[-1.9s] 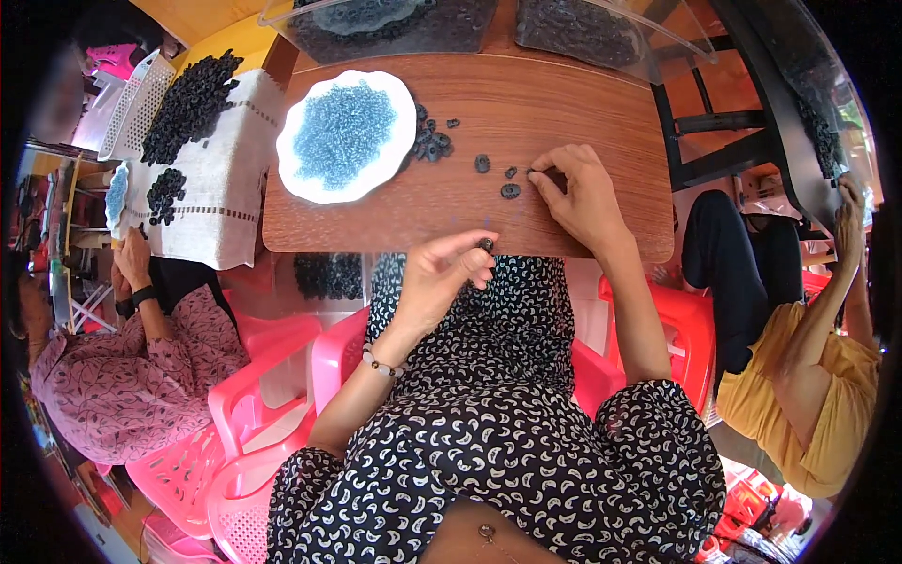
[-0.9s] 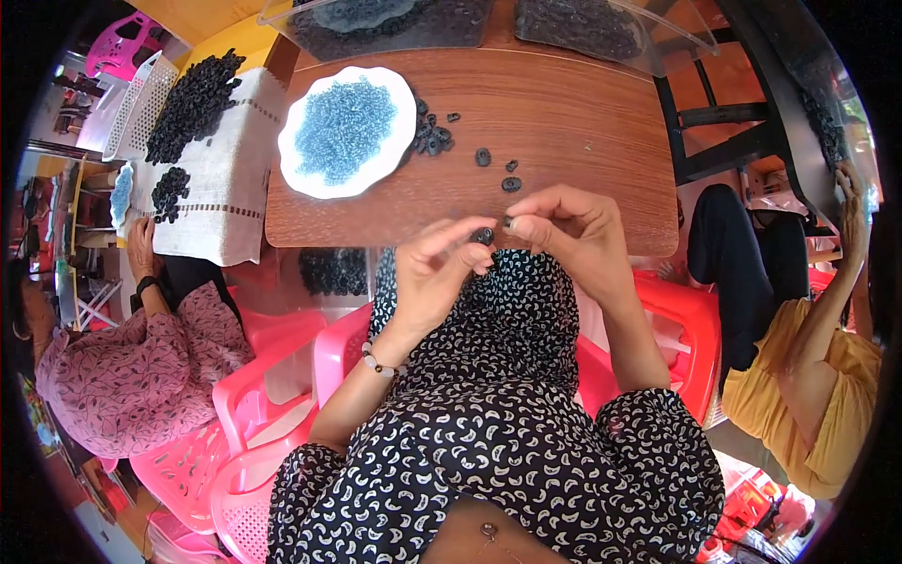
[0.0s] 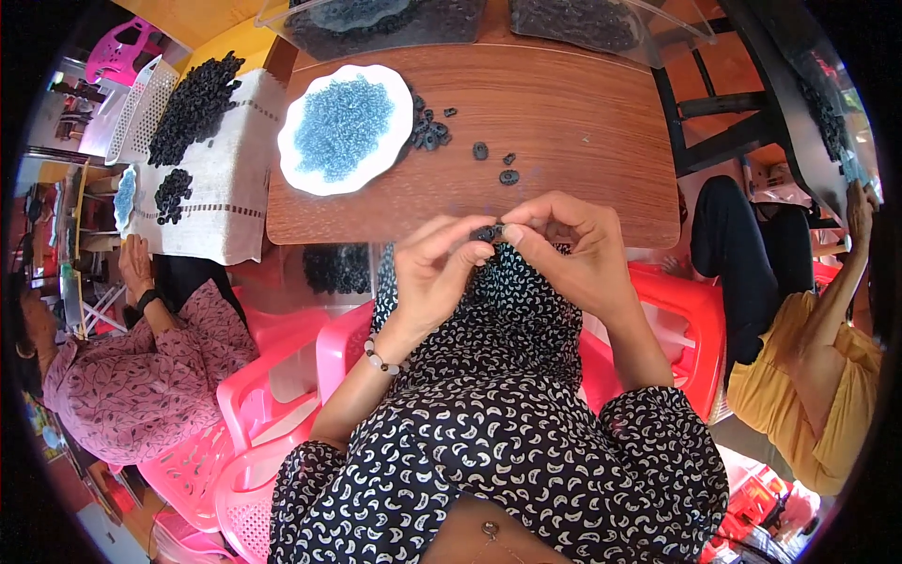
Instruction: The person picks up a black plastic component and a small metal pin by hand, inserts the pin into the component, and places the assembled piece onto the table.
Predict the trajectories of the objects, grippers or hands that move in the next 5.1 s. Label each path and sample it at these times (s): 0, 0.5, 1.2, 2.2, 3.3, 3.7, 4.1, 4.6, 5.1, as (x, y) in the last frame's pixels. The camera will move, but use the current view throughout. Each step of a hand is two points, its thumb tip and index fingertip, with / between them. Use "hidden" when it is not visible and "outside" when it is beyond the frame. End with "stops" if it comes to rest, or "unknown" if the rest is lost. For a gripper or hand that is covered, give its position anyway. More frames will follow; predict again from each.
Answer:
black oval plastic housing: (483, 233) (482, 235) (485, 243) (486, 248) (486, 254) (490, 259) (496, 259) (505, 257) (509, 251)
small black plastic insert: (499, 231) (494, 233) (495, 243) hidden (498, 255) hidden hidden hidden hidden
left hand: (487, 245)/(491, 219) (487, 246)/(487, 223) (486, 250)/(489, 233) (492, 262)/(492, 235) (486, 261)/(489, 243) (492, 264)/(494, 248) (500, 262)/(502, 249) (502, 264)/(507, 239) (507, 265)/(512, 238)
right hand: (512, 234)/(507, 223) (508, 237)/(506, 229) (504, 245)/(511, 247) (507, 245)/(509, 246) (504, 261)/(505, 259) (507, 260)/(512, 265) (511, 259)/(519, 263) (521, 258)/(502, 233) (540, 245)/(474, 249)

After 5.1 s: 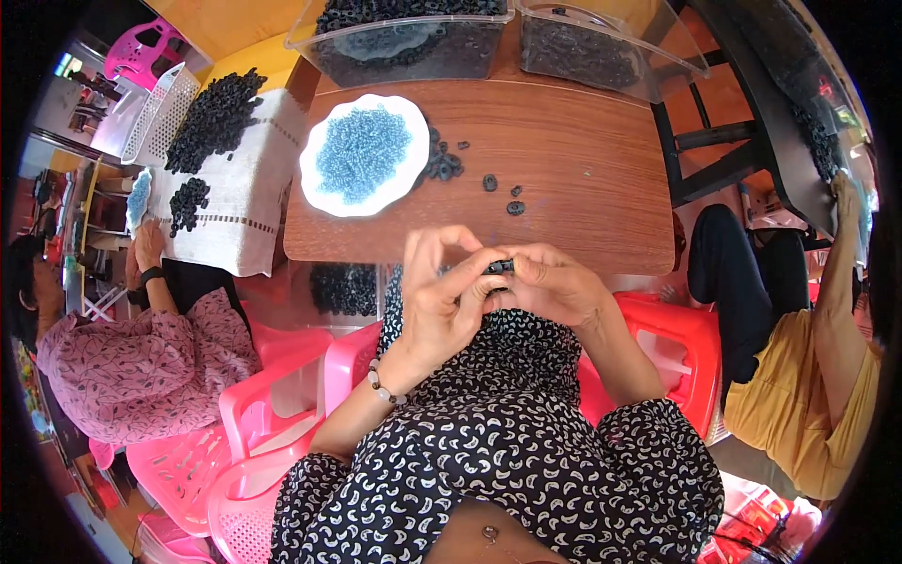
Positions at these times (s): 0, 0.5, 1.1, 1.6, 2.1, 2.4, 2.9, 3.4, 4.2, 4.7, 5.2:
black oval plastic housing: (500, 265) (497, 269) (487, 255) (489, 256) (493, 275) (488, 262) (486, 251) (586, 6) hidden hidden hidden
black oval plastic housing: hidden hidden hidden hidden hidden hidden hidden hidden hidden (443, 214) (418, 217)
left hand: (499, 279)/(503, 253) (496, 278)/(499, 255) (493, 279)/(482, 239) (496, 280)/(486, 239) (499, 289)/(501, 254) (496, 283)/(489, 248) (489, 270)/(480, 241) (455, 232)/(453, 236) (456, 233)/(452, 236) (432, 212)/(444, 203) (416, 221)/(427, 207)
right hand: (528, 258)/(469, 264) (520, 262)/(464, 269) (525, 215)/(473, 251) (513, 232)/(482, 252) (514, 257)/(478, 274) (511, 247)/(474, 268) (488, 251)/(493, 241) (588, 2)/outside (447, 177)/(445, 156) (450, 222)/(439, 204) (423, 183)/(420, 166)

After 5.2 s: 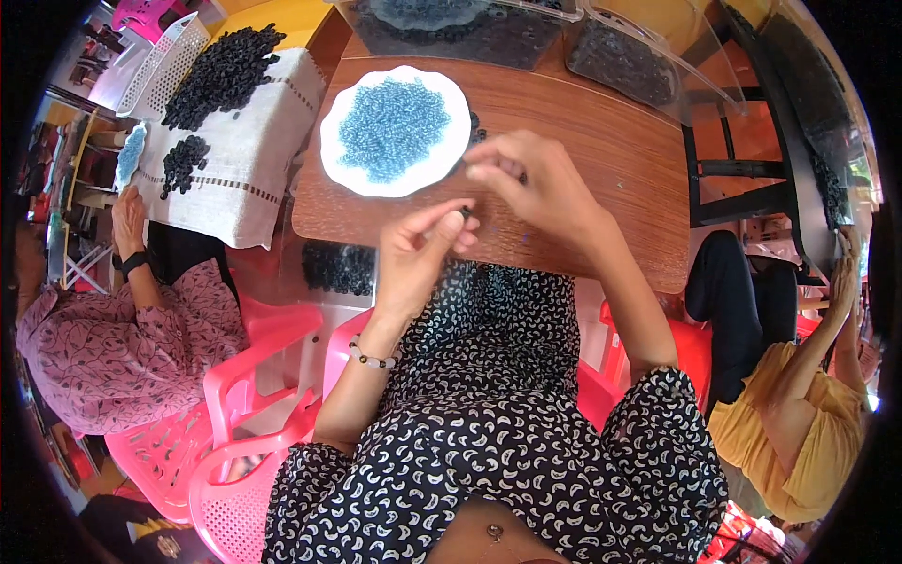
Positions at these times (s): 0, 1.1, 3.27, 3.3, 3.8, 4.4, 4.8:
black oval plastic housing: (464, 213) (406, 182) (479, 234) (479, 234) (475, 236) (483, 233) (500, 244)
left hand: (462, 218)/(473, 203) (388, 173)/(413, 167) (462, 222)/(490, 225) (463, 221)/(491, 224) (458, 222)/(485, 226) (467, 223)/(492, 222) (485, 242)/(503, 229)
right hand: (475, 178)/(472, 157) (418, 117)/(420, 117) (507, 168)/(514, 163) (506, 168)/(513, 163) (482, 163)/(487, 148) (524, 190)/(515, 181) (540, 244)/(526, 227)

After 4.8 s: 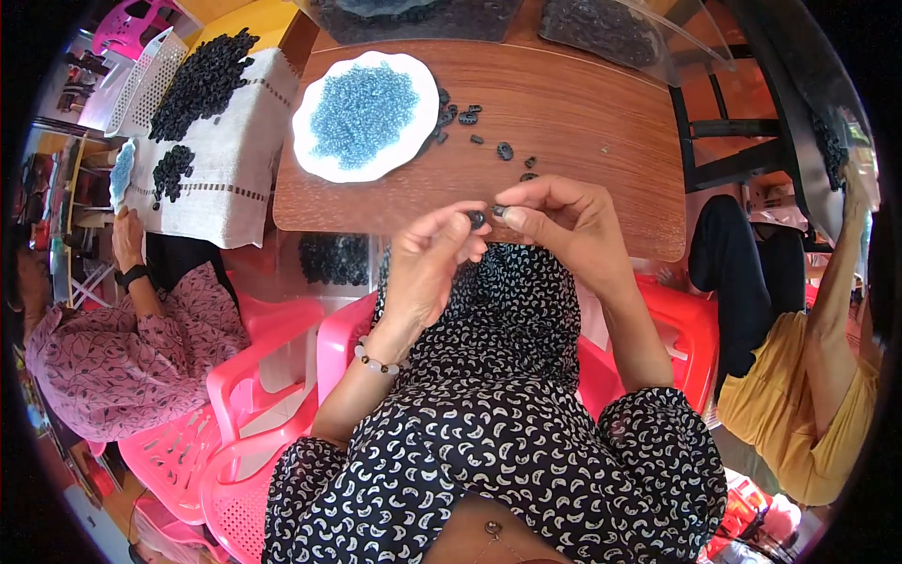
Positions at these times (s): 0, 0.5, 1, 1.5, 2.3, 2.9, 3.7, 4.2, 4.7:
black oval plastic housing: (475, 219) (485, 227) (487, 226) (488, 229) (492, 238) (506, 253) (509, 234) (497, 214) hidden
small black plastic insert: (498, 210) (499, 227) (500, 227) (499, 230) hidden hidden hidden hidden hidden
left hand: (458, 218)/(477, 204) (473, 226)/(488, 209) (477, 231)/(486, 212) (478, 230)/(486, 212) (490, 236)/(496, 225) (495, 249)/(507, 237) (503, 238)/(514, 221) (488, 223)/(490, 203) (451, 174)/(450, 203)
right hand: (512, 214)/(498, 198) (513, 232)/(502, 220) (513, 231)/(506, 218) (513, 236)/(510, 226) (511, 243)/(512, 242) (517, 255)/(498, 211) (538, 237)/(493, 209) (504, 229)/(499, 203) (596, 5)/outside

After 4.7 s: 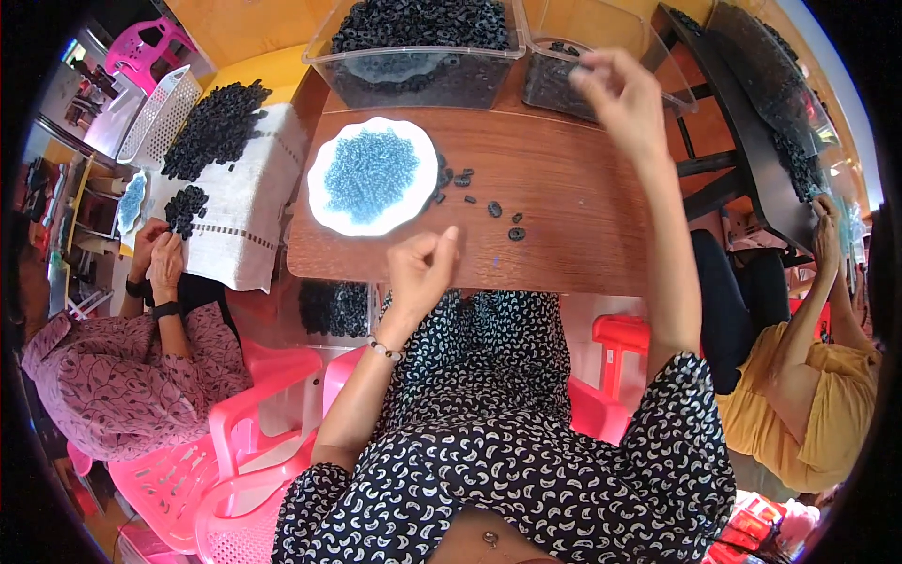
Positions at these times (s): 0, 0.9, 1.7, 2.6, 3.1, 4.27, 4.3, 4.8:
black oval plastic housing: (462, 180) (465, 179) (463, 245) (398, 249) (375, 222) (435, 258) (437, 258) (449, 273)
small metal spring pin: hidden hidden hidden hidden (401, 178) (450, 261) (450, 261) hidden
left hand: (452, 230)/(450, 255) (456, 228)/(453, 256) (452, 247)/(456, 231) (389, 247)/(397, 234) (364, 215)/(375, 208) (434, 266)/(437, 243) (435, 267)/(437, 244) (448, 281)/(453, 257)
right hand: (576, 76)/(584, 62) (476, 186)/(465, 171) (473, 256)/(459, 234) (405, 198)/(415, 191) (401, 180)/(407, 175) (462, 263)/(466, 267) (463, 264)/(467, 267) (459, 273)/(467, 263)

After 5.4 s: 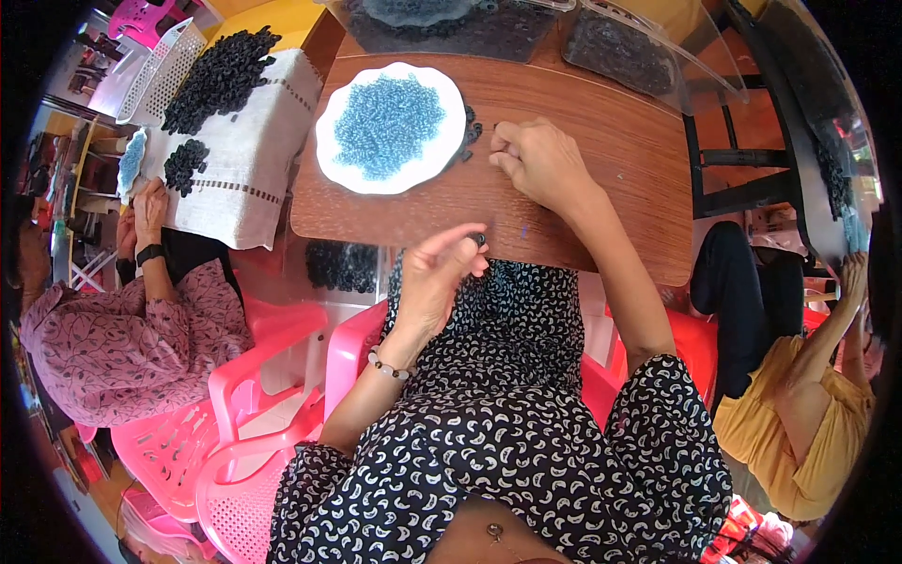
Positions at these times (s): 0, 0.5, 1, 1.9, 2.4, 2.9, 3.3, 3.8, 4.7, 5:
black oval plastic housing: (478, 240) (482, 236) (494, 244) (492, 244) (490, 248) (486, 251) (490, 258) (488, 256) (493, 260) (497, 260)
small black plastic insert: (508, 172) (518, 185) (511, 248) (507, 246) (503, 250) (501, 253) (507, 261) (505, 259) hidden hidden
left hand: (471, 243)/(480, 225) (474, 241)/(484, 223) (490, 254)/(496, 227) (489, 251)/(494, 230) (487, 253)/(495, 237) (493, 261)/(499, 236) (495, 268)/(497, 239) (495, 268)/(496, 242) (499, 270)/(504, 242) (503, 271)/(507, 235)
right hand: (495, 160)/(504, 148) (520, 193)/(519, 187) (523, 249)/(513, 232) (515, 249)/(516, 242) (510, 249)/(512, 250) (510, 252)/(505, 248) (515, 261)/(509, 256) stops

